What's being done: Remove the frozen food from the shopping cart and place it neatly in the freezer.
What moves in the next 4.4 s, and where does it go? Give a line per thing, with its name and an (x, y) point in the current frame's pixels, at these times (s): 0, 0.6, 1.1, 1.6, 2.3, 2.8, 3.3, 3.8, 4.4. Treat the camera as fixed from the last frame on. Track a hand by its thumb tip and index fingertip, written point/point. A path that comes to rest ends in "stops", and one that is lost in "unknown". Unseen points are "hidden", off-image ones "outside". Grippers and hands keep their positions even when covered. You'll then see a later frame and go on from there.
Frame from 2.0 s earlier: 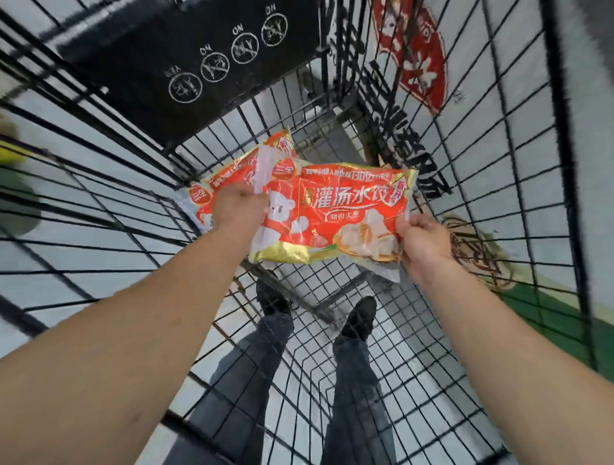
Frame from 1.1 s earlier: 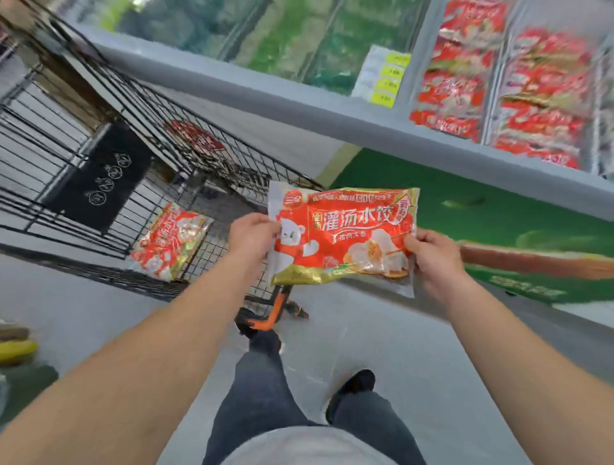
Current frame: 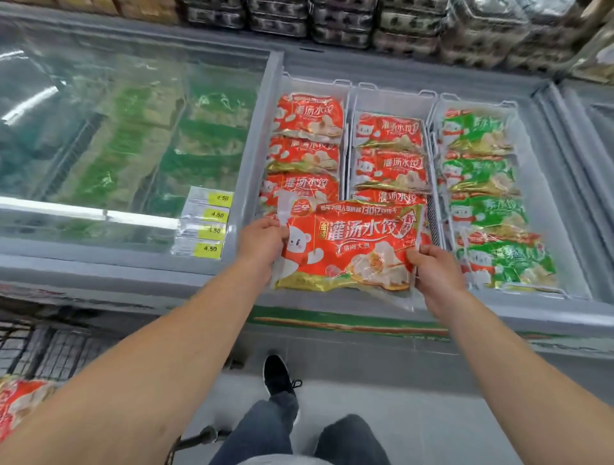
red bag of frozen dumplings: (349, 245) (318, 225) (301, 232) (298, 231) stops
left hand: (290, 236)/(287, 229) (270, 215)/(276, 217) (302, 247)/(282, 217) (286, 250)/(273, 217) (264, 286)/(256, 260) outside outside outside outside
right hand: (405, 252)/(402, 251) (352, 231)/(351, 232) (318, 252)/(325, 218) (317, 251)/(322, 216) (309, 292)/(314, 263) outside/(172, 421) outside outside outside

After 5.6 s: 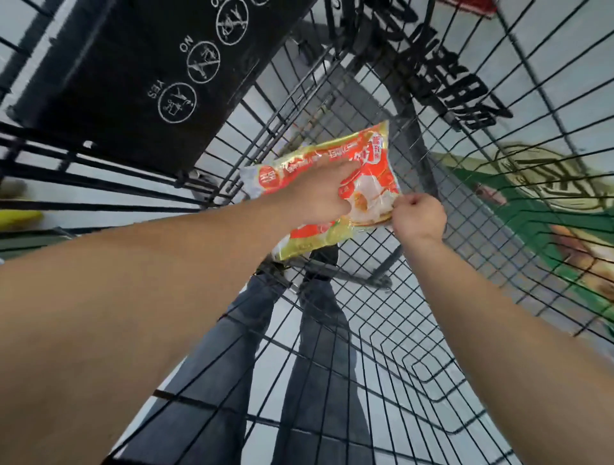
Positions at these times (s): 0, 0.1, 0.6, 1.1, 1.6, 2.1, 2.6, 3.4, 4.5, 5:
red bag of frozen dumplings: (326, 190) (358, 194) (368, 199) (413, 222) outside outside outside hidden outside outside
left hand: (344, 203)/(355, 155) (363, 188)/(370, 153) (303, 183)/(297, 179) (316, 180)/(307, 181) outside unknown
right hand: (404, 201)/(399, 207) (421, 230)/(417, 235) (422, 220)/(419, 221) (490, 259)/(483, 267) outside outside outside unknown

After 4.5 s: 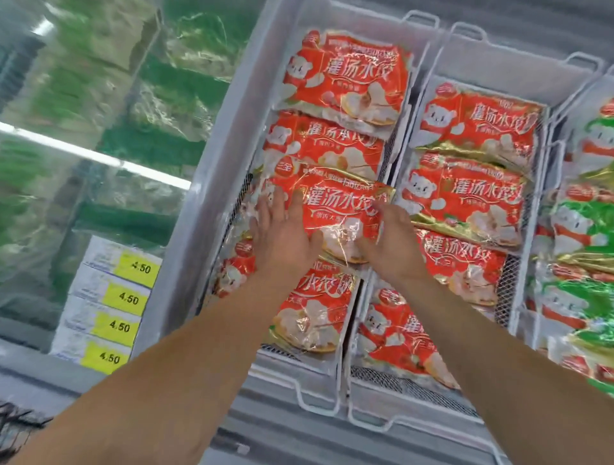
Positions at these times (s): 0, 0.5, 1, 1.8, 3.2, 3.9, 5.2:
red bag of frozen dumplings: (324, 209) (311, 209) (306, 205) (310, 209) stops
left hand: (318, 228)/(294, 187) (301, 238)/(276, 190) (320, 219)/(276, 168) (281, 344)/(265, 263) (340, 119)/(327, 87) (351, 106)/(339, 66) (444, 206)/(443, 177)
right hand: (355, 236)/(374, 203) (323, 245)/(346, 196) (313, 243)/(351, 188) (305, 350)/(325, 278) (372, 129)/(382, 116) (374, 120)/(394, 71) (464, 221)/(473, 197)

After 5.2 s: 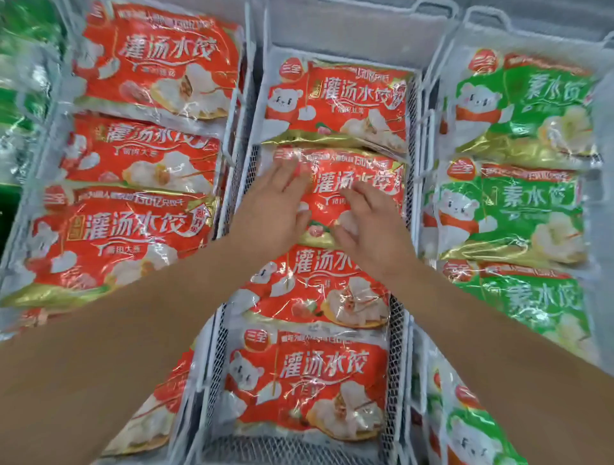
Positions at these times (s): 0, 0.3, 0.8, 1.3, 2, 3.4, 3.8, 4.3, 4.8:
left hand: (307, 211)/(303, 175) (292, 236)/(286, 197) (274, 334)/(298, 287) (266, 437)/(293, 371) (503, 461)/(504, 369) (497, 239)/(486, 173) (515, 136)/(498, 78) (526, 152)/(497, 88) (578, 341)/(535, 234)
right hand: (335, 226)/(345, 193) (359, 247)/(369, 216) (324, 350)/(332, 301) (340, 438)/(329, 366) outside/(553, 377) (536, 243)/(559, 195) (532, 135)/(571, 89) (581, 182)/outside outside

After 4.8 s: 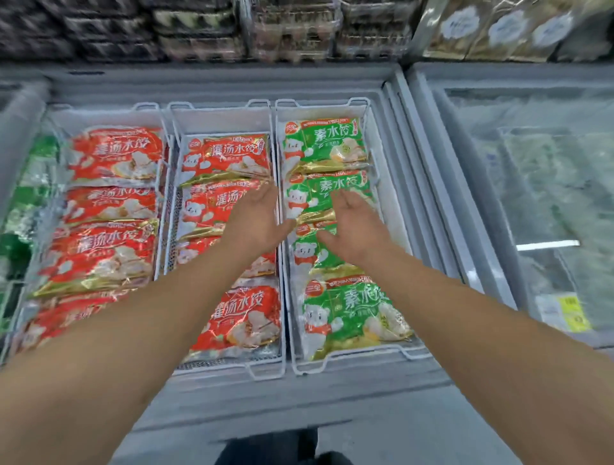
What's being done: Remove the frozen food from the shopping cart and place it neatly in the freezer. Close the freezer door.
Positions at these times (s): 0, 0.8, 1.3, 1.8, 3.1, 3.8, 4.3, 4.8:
sliding glass freezer door: (14, 134) (14, 134) outside outside outside (134, 286) (235, 268) (281, 259)
left hand: (294, 219)/(275, 185) outside outside outside (209, 390)/(211, 342) (352, 374)/(337, 325) (458, 365)/(431, 313) (494, 362)/(466, 310)
right hand: (317, 228)/(336, 187) (37, 388)/(38, 316) outside outside (208, 330)/(216, 296) (349, 317)/(331, 284) (444, 306)/(424, 275) (483, 300)/(462, 272)

